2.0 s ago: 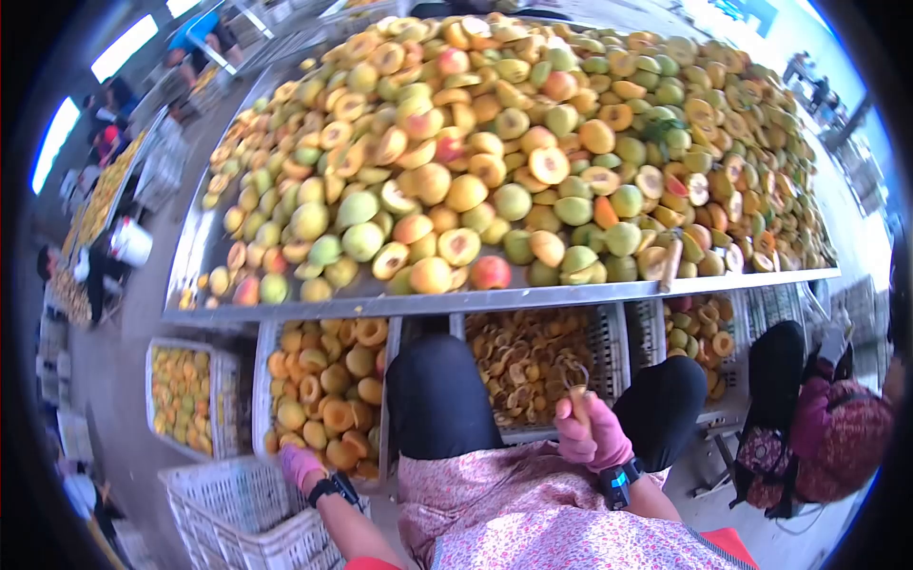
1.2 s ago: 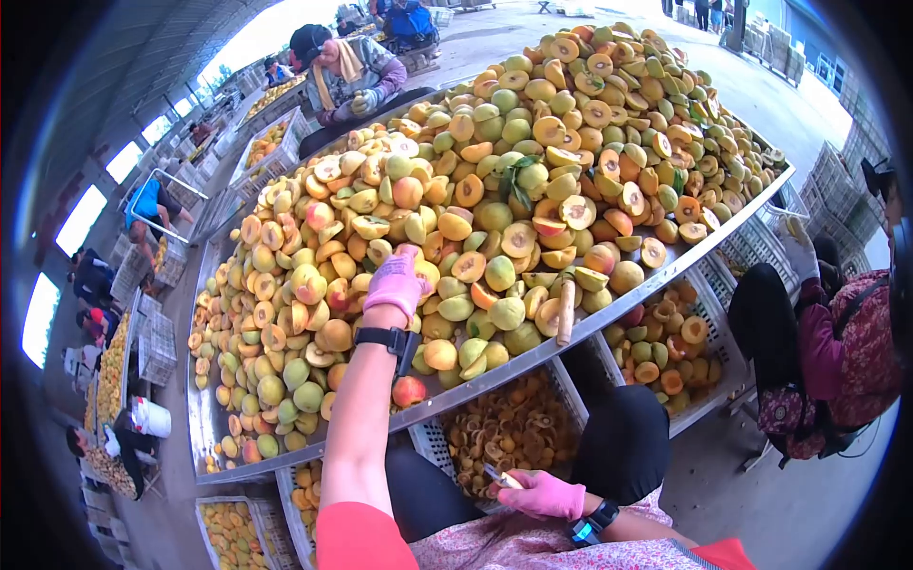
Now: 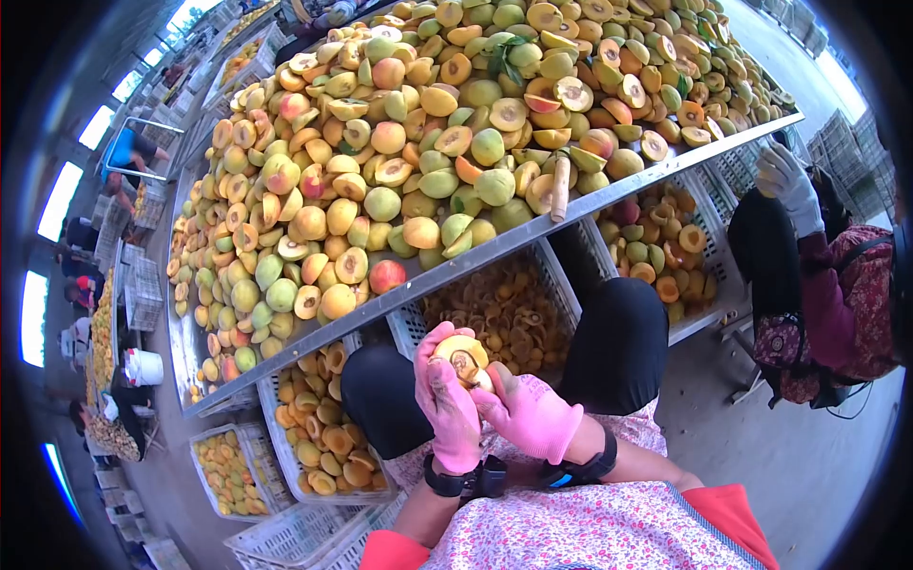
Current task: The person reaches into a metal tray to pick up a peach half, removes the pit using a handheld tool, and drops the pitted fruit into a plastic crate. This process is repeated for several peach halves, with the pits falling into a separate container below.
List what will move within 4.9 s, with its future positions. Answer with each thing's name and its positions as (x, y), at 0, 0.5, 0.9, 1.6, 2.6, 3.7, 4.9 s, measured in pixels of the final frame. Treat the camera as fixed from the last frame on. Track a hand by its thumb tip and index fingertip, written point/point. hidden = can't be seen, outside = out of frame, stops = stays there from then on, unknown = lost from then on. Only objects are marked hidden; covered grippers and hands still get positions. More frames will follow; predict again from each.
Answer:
wooden-handled pitting tool with metal loop: (478, 376) (487, 392) (522, 381) (482, 389) (490, 384) (510, 351) (504, 357)
yellow-orange peach half: (461, 359) (465, 375) (458, 358) (283, 479) hidden hidden hidden
pale yellow peach half: hidden hidden hidden hidden hidden (371, 265) (477, 330)
left hand: (435, 363)/(447, 329) (449, 373)/(459, 339) (388, 355)/(450, 325) (264, 484)/(264, 480) (279, 412)/(274, 420) (350, 243)/(384, 237) (453, 353)/(459, 300)
right hand: (473, 396)/(487, 383) (492, 393)/(498, 428) (540, 372)/(537, 415) (497, 386)/(490, 414) (498, 384)/(490, 409) (506, 367)/(504, 372) (491, 385)/(491, 344)

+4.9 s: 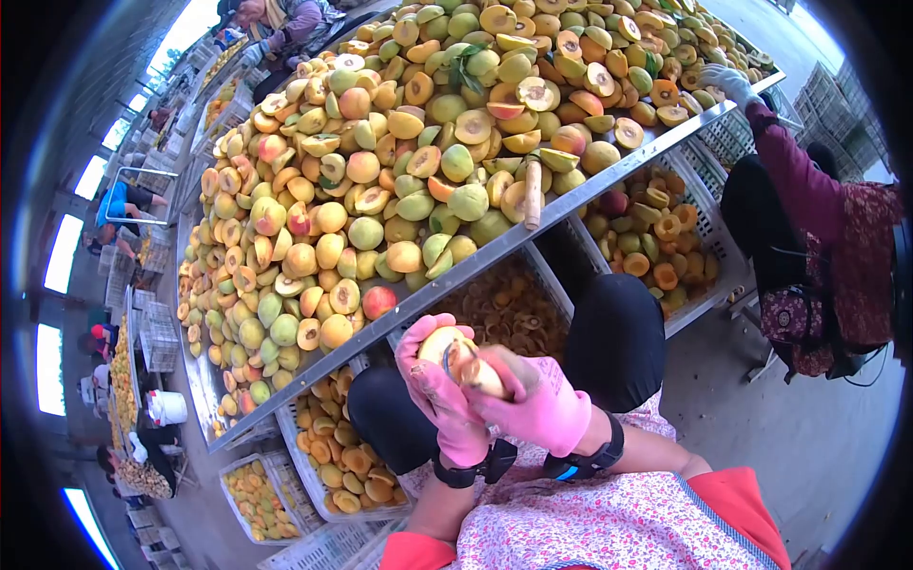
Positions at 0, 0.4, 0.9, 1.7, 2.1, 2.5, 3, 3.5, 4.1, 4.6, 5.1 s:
wooden-handled pitting tool with metal loop: (478, 373) (476, 371) (481, 370) (486, 380) (487, 385) (510, 395) (484, 389) (477, 380) (496, 373) (483, 368) (466, 361)
pale yellow peach half: (445, 352) (449, 351) (459, 351) (471, 357) (476, 361) (474, 370) (308, 443) hidden hidden hidden hidden
yellow peach half: hidden hidden hidden hidden hidden hidden hidden hidden (264, 281) (306, 276) (444, 340)
left hand: (420, 378)/(430, 323) (408, 372)/(429, 320) (432, 367)/(445, 326) (438, 372)/(457, 330) (448, 368)/(466, 333) (457, 368)/(476, 341) (309, 432)/(301, 427) (301, 402)/(298, 408) (287, 291)/(263, 270) (282, 255)/(320, 260) (398, 330)/(443, 318)
right hand: (467, 401)/(466, 361) (470, 391)/(487, 382) (476, 387)/(478, 376) (484, 392)/(480, 395) (496, 387)/(508, 428) (529, 374)/(536, 424) (503, 393)/(482, 407) (489, 383)/(474, 396) (495, 383)/(484, 393) (483, 383)/(479, 389) (464, 381)/(480, 372)

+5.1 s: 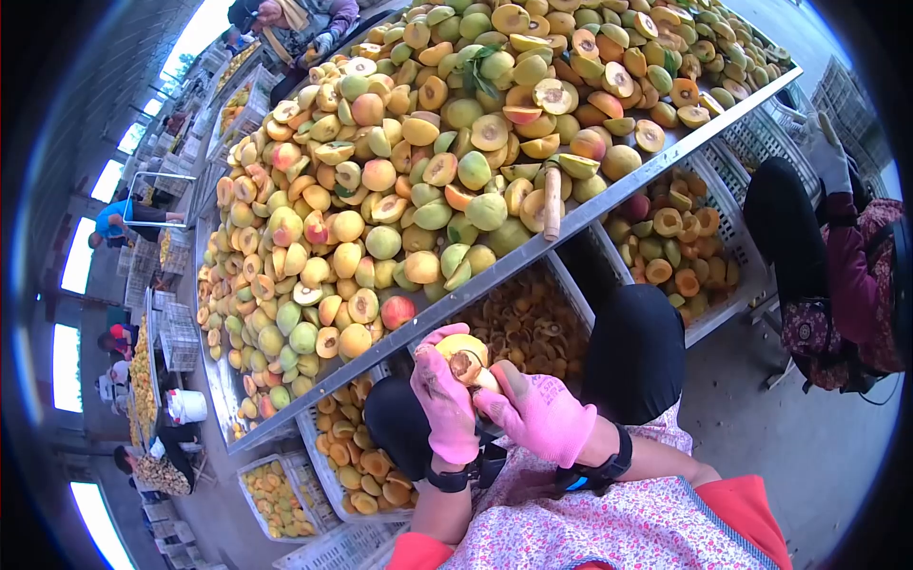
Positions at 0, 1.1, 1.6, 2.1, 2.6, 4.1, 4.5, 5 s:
wooden-handled pitting tool with metal loop: (482, 378) (510, 407) (523, 390) (516, 391) (518, 398) (437, 406) (451, 404) (460, 426)
yellow peach half: (461, 358) (491, 380) (373, 430) (334, 505) (328, 440) hidden hidden hidden
yellow-green peach half: hidden hidden hidden hidden hidden (361, 384) (427, 391) (433, 405)
left hand: (414, 349)/(461, 334) (450, 360)/(496, 353) (330, 433)/(367, 404) (324, 503)/(321, 495) (340, 438)/(336, 435) (314, 372)/(363, 355) (383, 388)/(420, 363) (404, 405)/(433, 375)
right hand: (480, 399)/(497, 388) (523, 390)/(534, 433) (514, 402)/(512, 368) (515, 404)/(514, 375) (512, 414)/(520, 388) (441, 426)/(453, 405) (447, 428)/(469, 412) (456, 440)/(466, 439)

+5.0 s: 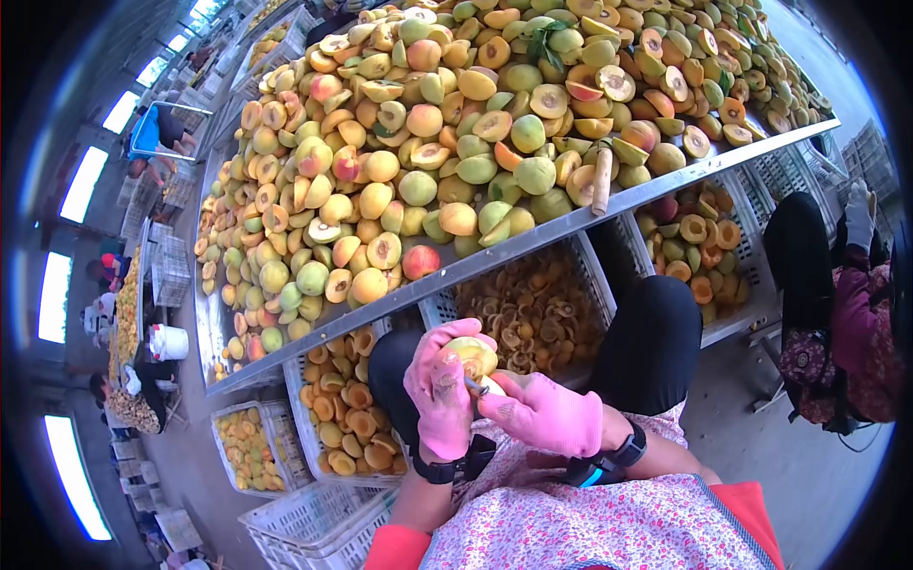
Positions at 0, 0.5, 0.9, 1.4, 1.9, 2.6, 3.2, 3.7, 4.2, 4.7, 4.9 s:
wooden-handled pitting tool with metal loop: (485, 388) (504, 397) (544, 393) (540, 363) (530, 372) (531, 368) (471, 341) (488, 348) (511, 379) (512, 359) (507, 367)
yellow-green peach half: (468, 359) (489, 367) (507, 337) (284, 419) (327, 385) hidden hidden hidden hidden hidden hidden
yellow-orange peach half: hidden hidden hidden hidden hidden (298, 186) (427, 312) (468, 328) (492, 347) (461, 337) (462, 340)
left hand: (442, 353)/(467, 328) (468, 358)/(499, 341) (458, 312)/(517, 306) (263, 426)/(273, 401) (335, 385)/(318, 381) (297, 184)/(301, 185) (384, 295)/(429, 278) (437, 321)/(462, 300) (467, 345)/(494, 308) (451, 321)/(467, 302) (453, 322)/(470, 305)
right hand: (482, 401)/(487, 403) (512, 392)/(520, 428) (568, 389)/(559, 428) (537, 382)/(532, 350) (538, 390)/(536, 359) (530, 386)/(531, 360) (471, 368)/(484, 340) (482, 373)/(502, 358) (519, 378)/(517, 414) (509, 381)/(525, 364) (501, 388)/(515, 370)

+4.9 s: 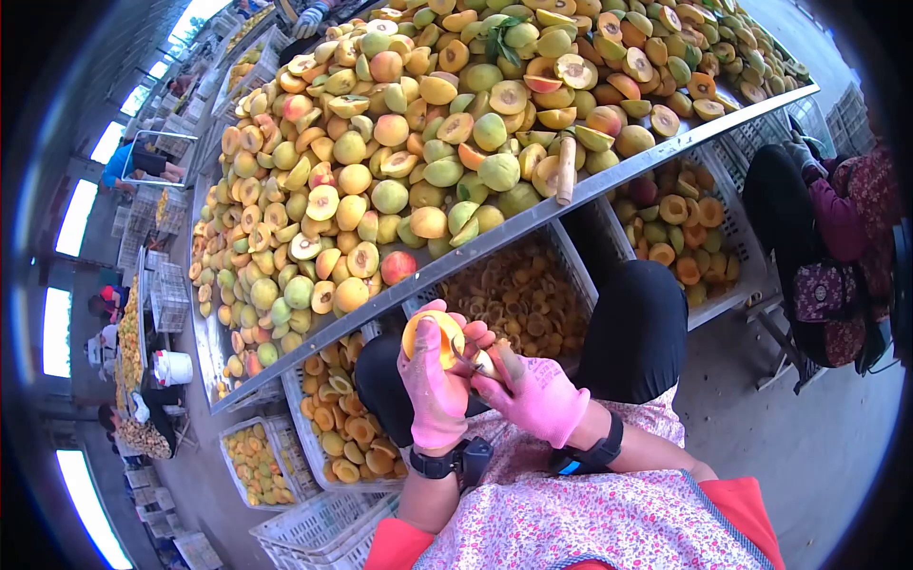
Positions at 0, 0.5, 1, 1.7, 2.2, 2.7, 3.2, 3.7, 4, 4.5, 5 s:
wooden-handled pitting tool with metal loop: (482, 362) (485, 378) (524, 369) (528, 383) (533, 397) (553, 387) (534, 358) (530, 348) (512, 342) (457, 371) (469, 388)
yellow-orange peach half: (432, 339) (458, 333) (313, 432) (322, 406) hidden hidden hidden hidden hidden hidden hidden
yellow peach half: (322, 202) (322, 202) (322, 202) (322, 202) (322, 202) (322, 202) (322, 202) (313, 184) (332, 194) (430, 355) (446, 373)
left hand: (420, 322)/(440, 304) (436, 319)/(470, 307) (306, 432)/(304, 427) (318, 405)/(315, 399) (298, 353)/(296, 349) (308, 327)/(299, 325) (309, 353)/(302, 346) (320, 200)/(309, 199) (338, 198)/(327, 199) (374, 346)/(423, 321) (409, 372)/(439, 345)
right hand: (477, 383)/(491, 365) (488, 401)/(501, 382) (527, 386)/(536, 363) (522, 402)/(537, 379) (531, 406)/(538, 387) (547, 406)/(560, 381) (536, 378)/(538, 360) (523, 361)/(525, 343) (512, 359)/(517, 340) (455, 395)/(467, 366) (466, 414)/(483, 390)

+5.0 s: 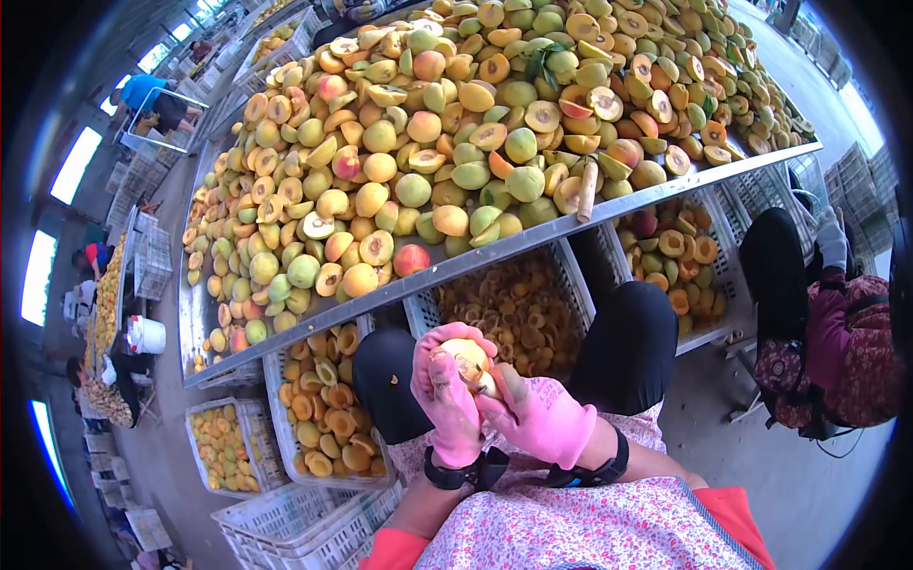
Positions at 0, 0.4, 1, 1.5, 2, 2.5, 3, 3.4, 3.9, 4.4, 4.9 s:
wooden-handled pitting tool with metal loop: (484, 380) (488, 392) (539, 367) (507, 383) (507, 367) (511, 373) (465, 310) (482, 364) (490, 359) (486, 372) (492, 390)
yellow peach half: (464, 363) (468, 368) (332, 405) hidden hidden hidden hidden hidden hidden hidden hidden
pale-fleshed peach half: (318, 225) (318, 225) (318, 225) (318, 225) (318, 225) (305, 213) (430, 323) (470, 335) (474, 343) (474, 352) (480, 372)
left hand: (438, 353)/(463, 333) (451, 361)/(477, 343) (302, 391)/(315, 388) (278, 354)/(272, 358) (268, 309)/(275, 323) (330, 231)/(314, 212) (415, 321)/(435, 296) (437, 333)/(464, 304) (440, 327)/(472, 310) (452, 336)/(476, 326) (462, 368)/(495, 346)
right hand: (479, 406)/(495, 385) (488, 409)/(486, 420) (556, 359)/(539, 389) (514, 381)/(502, 406) (515, 372)/(502, 391) (513, 386)/(510, 399) (456, 340)/(465, 296) (478, 378)/(491, 353) (487, 376)/(501, 367) (482, 389)/(489, 380) (500, 395)/(505, 429)

